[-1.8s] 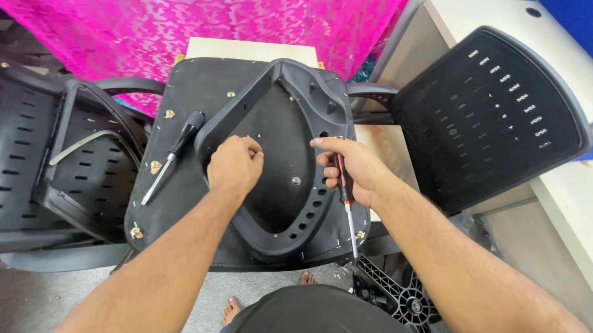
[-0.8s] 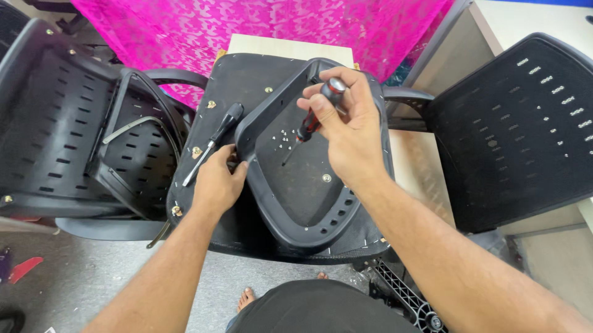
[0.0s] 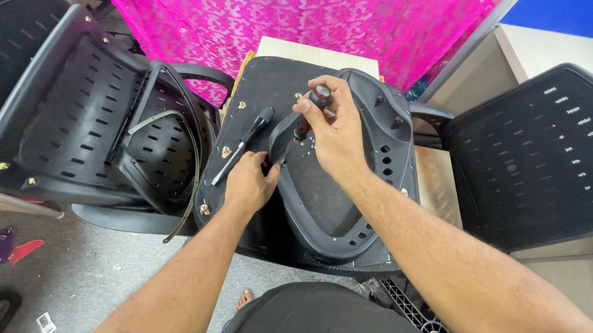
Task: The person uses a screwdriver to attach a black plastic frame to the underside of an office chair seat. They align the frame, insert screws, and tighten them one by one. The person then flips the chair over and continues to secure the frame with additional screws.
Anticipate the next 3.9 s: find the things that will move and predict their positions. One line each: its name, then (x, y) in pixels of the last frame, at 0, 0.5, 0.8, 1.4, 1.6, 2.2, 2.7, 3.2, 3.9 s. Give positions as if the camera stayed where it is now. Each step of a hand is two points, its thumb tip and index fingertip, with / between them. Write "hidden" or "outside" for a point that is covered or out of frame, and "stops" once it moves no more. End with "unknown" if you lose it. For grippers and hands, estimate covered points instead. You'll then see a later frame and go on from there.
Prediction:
red and black screwdriver: (305, 125) (298, 120) (296, 123) (296, 123) (294, 124) (293, 123) (290, 121) (291, 126) (294, 120)
black plastic armrest frame: (385, 166) (387, 159) (387, 156) (398, 156) stops
left hand: (277, 167)/(267, 157) (276, 167)/(266, 158) (276, 167)/(267, 157) (279, 149)/(278, 121) (289, 144)/(292, 122) (303, 140)/(286, 130) (303, 134)/(302, 119) (306, 144)/(291, 128) (298, 138)/(296, 123)
right hand: (302, 102)/(309, 86) (295, 108)/(298, 80) (295, 111)/(298, 83) (292, 106)/(287, 81) (291, 104)/(283, 80) (285, 101)/(273, 76) (287, 107)/(274, 79) (288, 105)/(277, 92) (298, 107)/(280, 83)

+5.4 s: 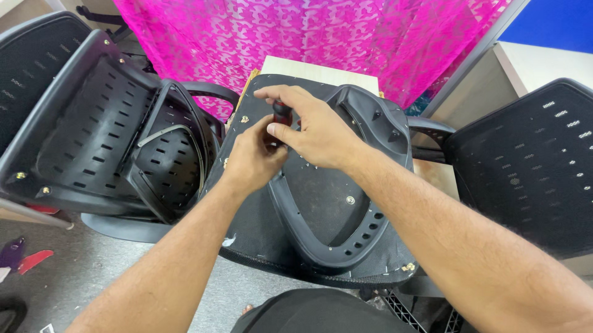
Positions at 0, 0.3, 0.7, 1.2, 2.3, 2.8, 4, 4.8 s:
red and black screwdriver: (280, 125) (285, 132) (289, 134) (300, 128) (291, 123) (289, 125) (287, 158) (287, 159)
black plastic armrest frame: (389, 159) (389, 159) (388, 159) (387, 161) (384, 164) (384, 164) (380, 171) (382, 171)
left hand: (286, 146)/(286, 119) (296, 151)/(279, 121) (278, 172)/(266, 168) (280, 172)/(277, 164) stops
right hand: (272, 130)/(259, 95) (277, 124)/(267, 99) (287, 122)/(277, 94) (301, 116)/(292, 80) (274, 120)/(278, 91) (294, 111)/(284, 83) (279, 170)/(285, 166) (284, 171)/(289, 171)

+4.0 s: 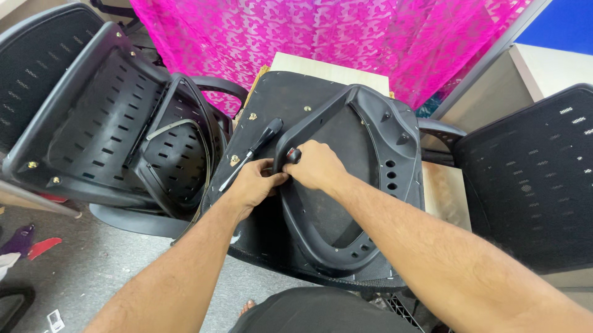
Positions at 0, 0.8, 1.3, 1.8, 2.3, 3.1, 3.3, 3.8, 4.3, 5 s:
red and black screwdriver: (296, 157) (295, 159) (352, 180) (354, 192) (389, 184) (413, 157) (404, 170) (411, 178) (388, 174) (341, 181)
black plastic armrest frame: (390, 173) (392, 173) (395, 161) (398, 162) (398, 162) (401, 207) (398, 214) (383, 216) (376, 219) (342, 241)
left hand: (288, 176)/(287, 166) (288, 174)/(287, 165) (285, 173)/(272, 158) (313, 168)/(314, 159) (321, 175)/(321, 172) (331, 255)/(313, 221) (349, 283)/(325, 239) (330, 277)/(314, 241) (315, 276)/(308, 227) (280, 229)/(250, 216)
right hand: (287, 169)/(293, 166) (292, 171)/(297, 170) (313, 164)/(318, 168) (317, 167)/(321, 170) (384, 131)/(378, 143) (455, 106)/(436, 98) (437, 125)/(420, 112) (444, 133)/(426, 122) (418, 134)/(403, 121) (371, 136)/(342, 129)

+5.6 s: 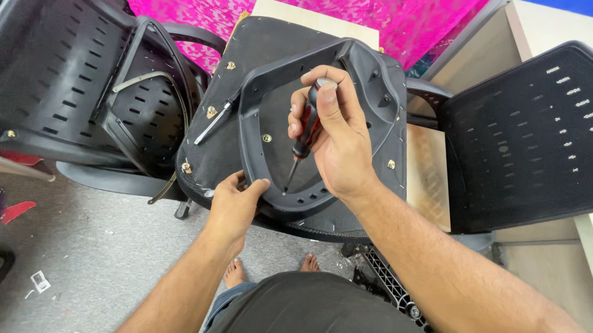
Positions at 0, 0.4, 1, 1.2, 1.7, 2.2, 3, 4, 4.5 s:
red and black screwdriver: (307, 132) (305, 134) (294, 137) (294, 139) (293, 138) (294, 139) (294, 136) (292, 131) (293, 131)
right hand: (332, 86)/(307, 81) (330, 90)/(305, 83) (302, 103)/(286, 84) (283, 128)/(286, 88) (295, 127)/(290, 82) (279, 131)/(278, 82) (294, 127)/(287, 83) (287, 116)/(283, 72) (292, 125)/(292, 74)

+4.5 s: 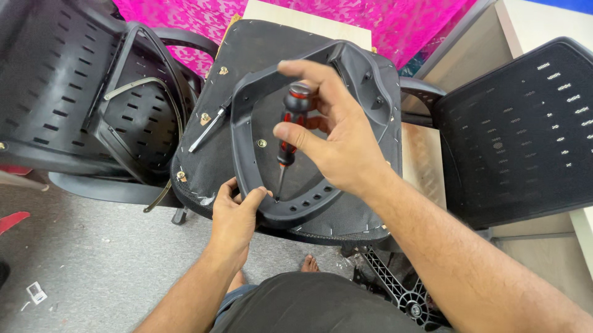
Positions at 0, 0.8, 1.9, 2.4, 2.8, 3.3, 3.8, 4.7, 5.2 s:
red and black screwdriver: (289, 139) (280, 141) (370, 164) (361, 181) (362, 180) (364, 180) (361, 184) (396, 155) (405, 160)
black plastic armrest frame: (318, 195) (310, 200) (336, 184) (333, 187) (333, 187) (333, 187) (333, 187) (350, 166) (344, 171)
left hand: (261, 189)/(247, 178) (260, 188)/(247, 178) (277, 210)/(276, 204) (279, 206)/(271, 206) (282, 205)/(273, 201) (294, 173)/(285, 171) (282, 150)/(282, 147) (257, 171)/(223, 148) (252, 167)/(231, 141)
right hand: (288, 133)/(286, 82) (271, 143)/(275, 86) (353, 134)/(359, 105) (343, 161)/(346, 137) (343, 162)/(344, 138) (342, 165)/(341, 142) (341, 165)/(340, 142) (375, 138)/(396, 124) (383, 149)/(399, 133)

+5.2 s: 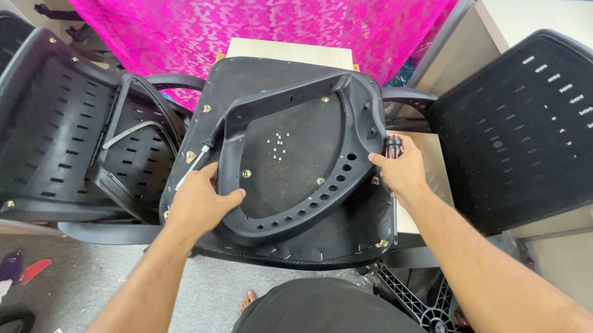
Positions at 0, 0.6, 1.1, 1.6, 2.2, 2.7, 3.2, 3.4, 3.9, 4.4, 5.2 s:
red and black screwdriver: (394, 166) (415, 189) (315, 150) (317, 149) (317, 151) (315, 149) (317, 150) (320, 150) (314, 150) stops
left hand: (241, 197)/(220, 174) (245, 176)/(232, 148) (306, 218)/(290, 192) (306, 219)/(289, 192) (306, 219)/(290, 192) (305, 219)/(290, 192) (305, 220)/(290, 197) stops
right hand: (370, 158)/(385, 141) (408, 159)/(412, 153) (321, 128)/(335, 97) (318, 131)/(338, 104) (316, 132)/(342, 104) (311, 134)/(332, 106) (319, 140)/(328, 101) (325, 136)/(331, 102) (309, 138)/(318, 101) (313, 140)/(312, 101) (307, 139)/(316, 105)

